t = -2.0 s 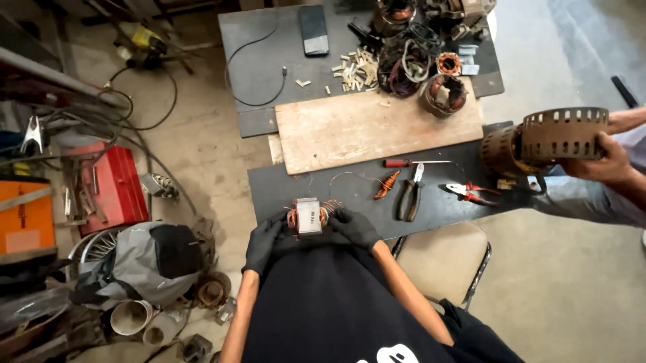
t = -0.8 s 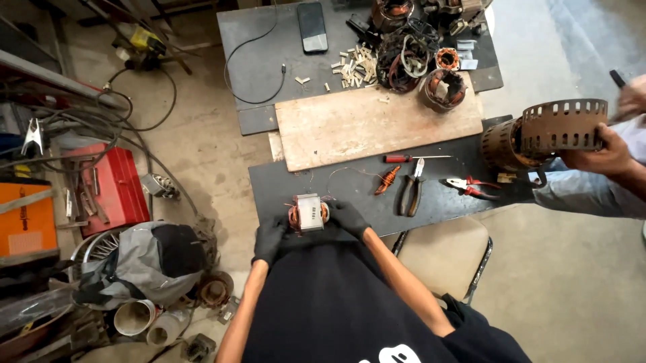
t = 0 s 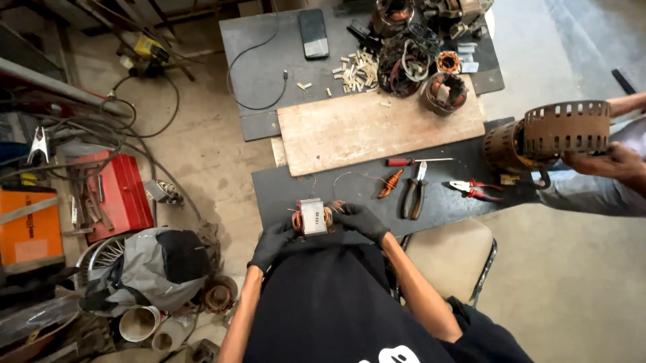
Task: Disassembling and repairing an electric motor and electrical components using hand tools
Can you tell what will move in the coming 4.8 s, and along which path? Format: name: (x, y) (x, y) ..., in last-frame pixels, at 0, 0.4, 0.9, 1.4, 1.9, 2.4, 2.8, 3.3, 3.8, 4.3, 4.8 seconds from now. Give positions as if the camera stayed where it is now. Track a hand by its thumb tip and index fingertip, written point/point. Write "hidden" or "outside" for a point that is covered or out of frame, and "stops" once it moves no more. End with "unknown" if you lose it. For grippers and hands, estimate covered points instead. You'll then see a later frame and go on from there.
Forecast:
loose copper wire coil: hidden hidden hidden hidden (339, 205) (346, 204) (336, 203) (338, 199) (465, 186) (378, 241) (378, 241)
left hand: (304, 231)/(304, 221) (308, 227)/(308, 221) (290, 216)/(292, 220) (297, 212)/(293, 213) (309, 218)/(308, 215) (305, 225)/(307, 217) (293, 218)/(291, 224) (300, 211)/(296, 207) (290, 215)/(283, 216) (298, 211)/(299, 204) (334, 229)/(334, 218)
right hand: (330, 217)/(336, 220) (329, 222)/(333, 224) (320, 215)/(321, 209) (319, 213)/(318, 204) (326, 203)/(326, 202) (330, 203)/(330, 202) (322, 209)/(322, 201) (329, 202)/(330, 195) (461, 180)/(462, 181) (438, 221)/(437, 216) (389, 193)/(396, 197)

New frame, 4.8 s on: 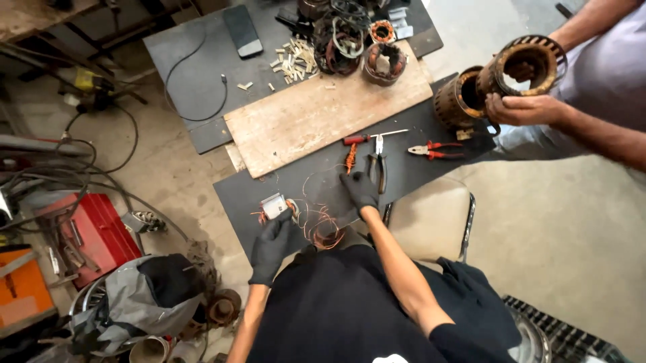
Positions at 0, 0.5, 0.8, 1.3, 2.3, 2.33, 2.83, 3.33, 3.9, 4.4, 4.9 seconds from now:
small silver stator with copper windings: (276, 210) (290, 208) stops
wound copper wire bundle: (350, 159) (361, 157) (377, 167) (375, 165) (358, 193) (359, 195) (366, 188) (369, 179) (368, 181) (372, 187) (363, 183)
loose copper wire coil: (325, 232) (325, 232) (372, 216) (365, 210) (363, 229) (363, 229) (360, 234) (358, 234) hidden hidden hidden
left hand: (292, 220)/(291, 209) (373, 174)/(361, 153) (404, 185)/(401, 179) (387, 180)/(388, 159) (378, 209)/(377, 198) (373, 210)/(372, 197) (401, 196)/(402, 176) (422, 187)/(420, 185) (412, 192)/(409, 183) (410, 198)/(407, 182) (400, 189)/(400, 175)
right hand: (341, 173)/(352, 174) (373, 168)/(377, 160) (403, 171)/(403, 187) (413, 169)/(405, 188) (414, 194)/(413, 227) (418, 193)/(424, 226) (404, 205)/(402, 218) (399, 191)/(390, 194) (410, 182)/(399, 194) (412, 184)/(396, 184) (403, 184)/(410, 212)

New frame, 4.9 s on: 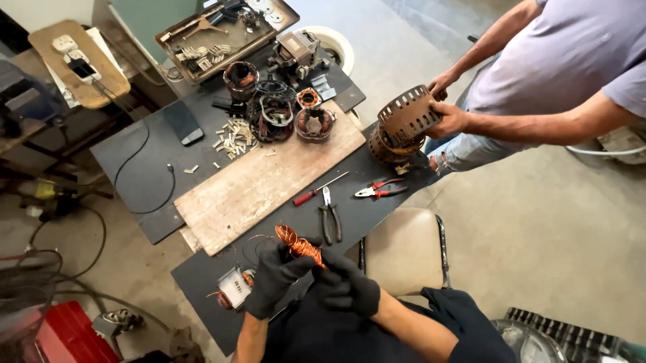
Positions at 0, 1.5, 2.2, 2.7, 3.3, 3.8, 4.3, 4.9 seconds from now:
wound copper wire bundle: (301, 246) (299, 241) (428, 200) (435, 197) (444, 193) (312, 217) (317, 260) (307, 253)
left hand: (314, 255)/(316, 240) (316, 258)/(312, 240) (327, 275)/(322, 250) (304, 274)/(303, 268) (213, 241)/(210, 220) (335, 261)/(322, 232) (321, 288)/(329, 260) (312, 268)/(320, 243)
right hand: (321, 247)/(332, 273) (320, 256)/(312, 239) (352, 252)/(341, 243) (390, 228)/(380, 217) (411, 222)/(402, 207) (330, 241)/(331, 222) (335, 270)/(330, 280) (321, 257)/(316, 272)

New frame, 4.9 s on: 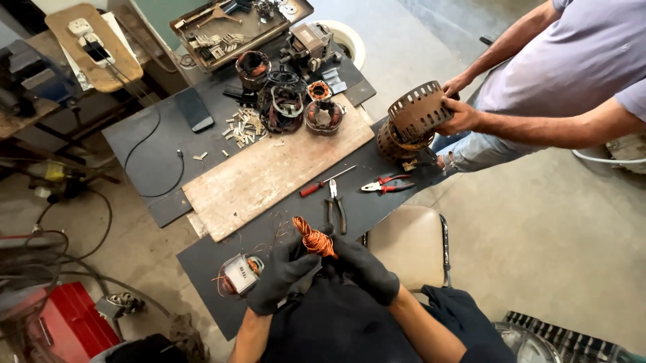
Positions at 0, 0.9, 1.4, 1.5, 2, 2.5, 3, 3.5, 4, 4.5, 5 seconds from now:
wound copper wire bundle: (316, 240) (307, 239) (310, 238) (312, 237) (317, 237) (317, 244) (326, 249) (326, 235) (314, 232) (316, 247) (323, 248)
left hand: (320, 255)/(329, 231) (320, 247)/(323, 229) (327, 256)/(327, 234) (327, 252)/(324, 233) (324, 254)/(324, 241) (331, 261)/(331, 239) (334, 267)/(334, 254) (329, 255)/(327, 233) (326, 246)/(322, 232) (321, 248)/(329, 237) (323, 246)/(331, 232)
right hand: (329, 245)/(323, 260) (329, 255)/(324, 246) (330, 255)/(321, 238) (325, 258)/(326, 234) (335, 253)/(328, 236) (334, 255)/(318, 247) (340, 246)/(332, 276) (343, 251)/(335, 248) (336, 253)/(328, 238) (332, 254)/(341, 276) (340, 251)/(341, 266)

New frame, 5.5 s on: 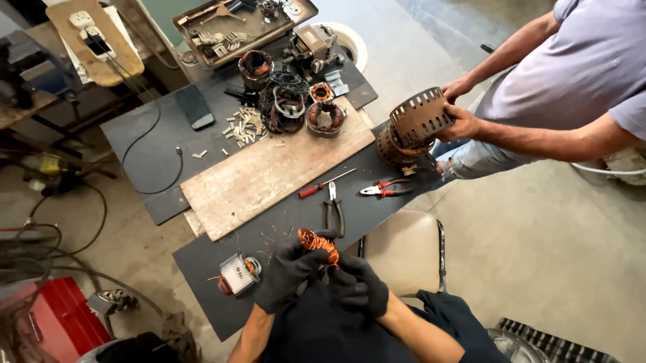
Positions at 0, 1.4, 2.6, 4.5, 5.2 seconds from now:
wound copper wire bundle: (319, 245) (313, 234) (300, 234) (298, 224) (328, 206)
left hand: (326, 251)/(331, 235) (323, 245)/(322, 223) (313, 245)/(309, 226) (307, 245)/(305, 224) (309, 250)/(308, 226)
right hand: (339, 256)/(351, 280) (330, 253)/(326, 276) (319, 255)/(317, 233) (320, 239)/(318, 224) (332, 206)/(326, 194)

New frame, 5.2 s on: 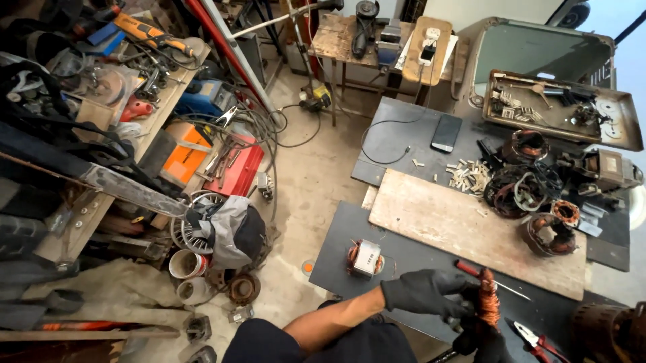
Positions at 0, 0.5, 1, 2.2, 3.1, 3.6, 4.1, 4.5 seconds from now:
wound copper wire bundle: (488, 299) (484, 315) (471, 308) (496, 310) (487, 284) (468, 288) (451, 309) (453, 288)
left hand: (472, 314)/(486, 297) (472, 336)/(497, 308) (468, 323)/(486, 301) (482, 309)/(494, 300) (488, 308)/(476, 312) (464, 273)/(482, 270) (464, 283)/(470, 283) (447, 267)/(447, 269)
right hand: (470, 300)/(477, 287) (470, 307)/(473, 317) (469, 322)/(465, 309) (491, 322)/(480, 319) (492, 304)/(504, 294) (493, 289)/(479, 286) (475, 297)/(466, 294) (438, 282)/(477, 269)

